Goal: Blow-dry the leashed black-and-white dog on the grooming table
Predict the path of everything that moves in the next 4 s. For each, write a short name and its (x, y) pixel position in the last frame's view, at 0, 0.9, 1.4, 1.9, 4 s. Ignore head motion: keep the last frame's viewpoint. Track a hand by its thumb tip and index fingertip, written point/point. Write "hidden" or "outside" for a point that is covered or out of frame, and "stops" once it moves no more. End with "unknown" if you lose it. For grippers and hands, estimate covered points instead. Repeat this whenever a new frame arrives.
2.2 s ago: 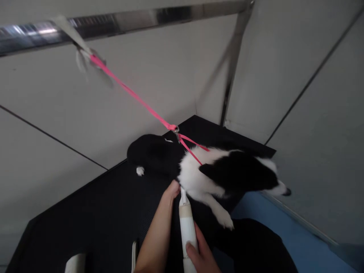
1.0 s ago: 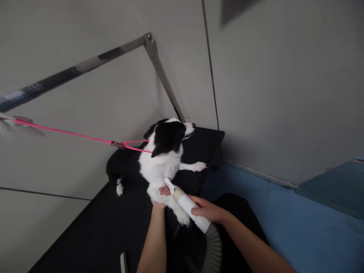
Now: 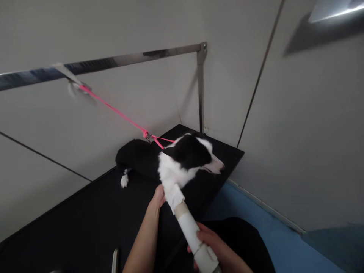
white blow-dryer nozzle with grey hose: (188, 226) (152, 192) (153, 196) (180, 220) (183, 202)
black-and-white dog: (168, 162) (182, 163) (178, 165) (171, 162) (160, 148)
left hand: (168, 184)/(170, 182) (136, 161)/(139, 158) (139, 161)/(145, 159) (170, 174)/(170, 172) (179, 178)/(185, 183)
right hand: (195, 230)/(187, 224) (148, 196)/(156, 185) (151, 201)/(156, 189) (180, 227)/(184, 214) (189, 210)/(187, 194)

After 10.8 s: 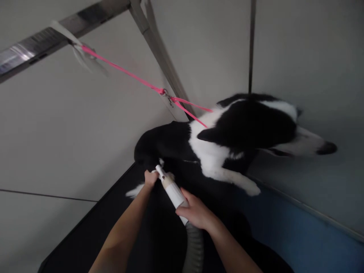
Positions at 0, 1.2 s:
white blow-dryer nozzle with grey hose: (175, 195) (181, 221)
right hand: (179, 211)/(175, 196) (191, 244)/(180, 219)

